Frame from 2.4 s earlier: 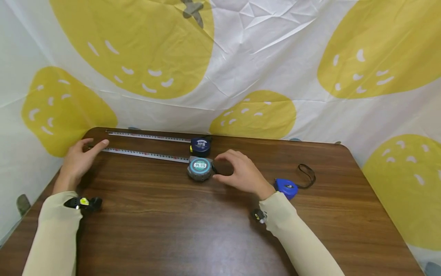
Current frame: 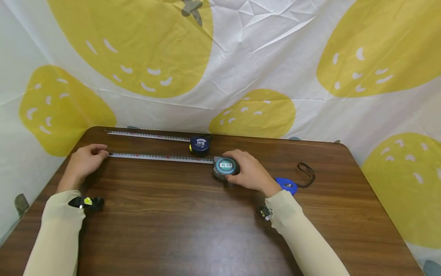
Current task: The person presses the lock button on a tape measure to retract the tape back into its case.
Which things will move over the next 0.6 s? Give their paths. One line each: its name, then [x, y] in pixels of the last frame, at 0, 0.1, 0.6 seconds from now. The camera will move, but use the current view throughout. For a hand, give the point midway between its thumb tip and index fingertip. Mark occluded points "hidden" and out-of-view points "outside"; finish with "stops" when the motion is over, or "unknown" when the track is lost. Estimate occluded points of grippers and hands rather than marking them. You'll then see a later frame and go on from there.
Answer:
teal and gray tape measure: [225, 167] [227, 168] [234, 169]
left hand: [114, 148] [116, 149] [125, 153]

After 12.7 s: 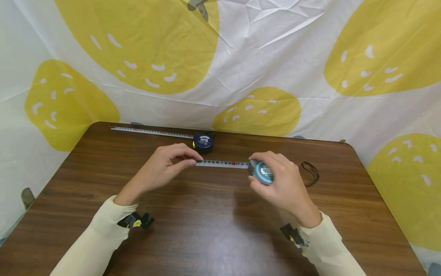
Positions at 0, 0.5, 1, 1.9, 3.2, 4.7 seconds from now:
teal and gray tape measure: [261, 172] [258, 175] [254, 177] [249, 179] [241, 184] [236, 188]
left hand: [202, 159] [206, 163] [208, 165] [212, 165] [218, 173] [222, 177]
right hand: [252, 167] [249, 169] [245, 171] [240, 172] [232, 178] [226, 183]

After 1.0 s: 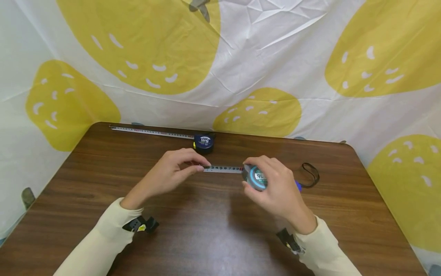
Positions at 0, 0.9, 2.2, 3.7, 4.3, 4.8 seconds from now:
teal and gray tape measure: [255, 178] [250, 180] [242, 185] [236, 189] [238, 186] [246, 180]
left hand: [209, 165] [213, 166] [219, 174] [223, 178] [222, 177] [219, 174]
right hand: [246, 171] [241, 173] [233, 178] [227, 183] [231, 181] [237, 175]

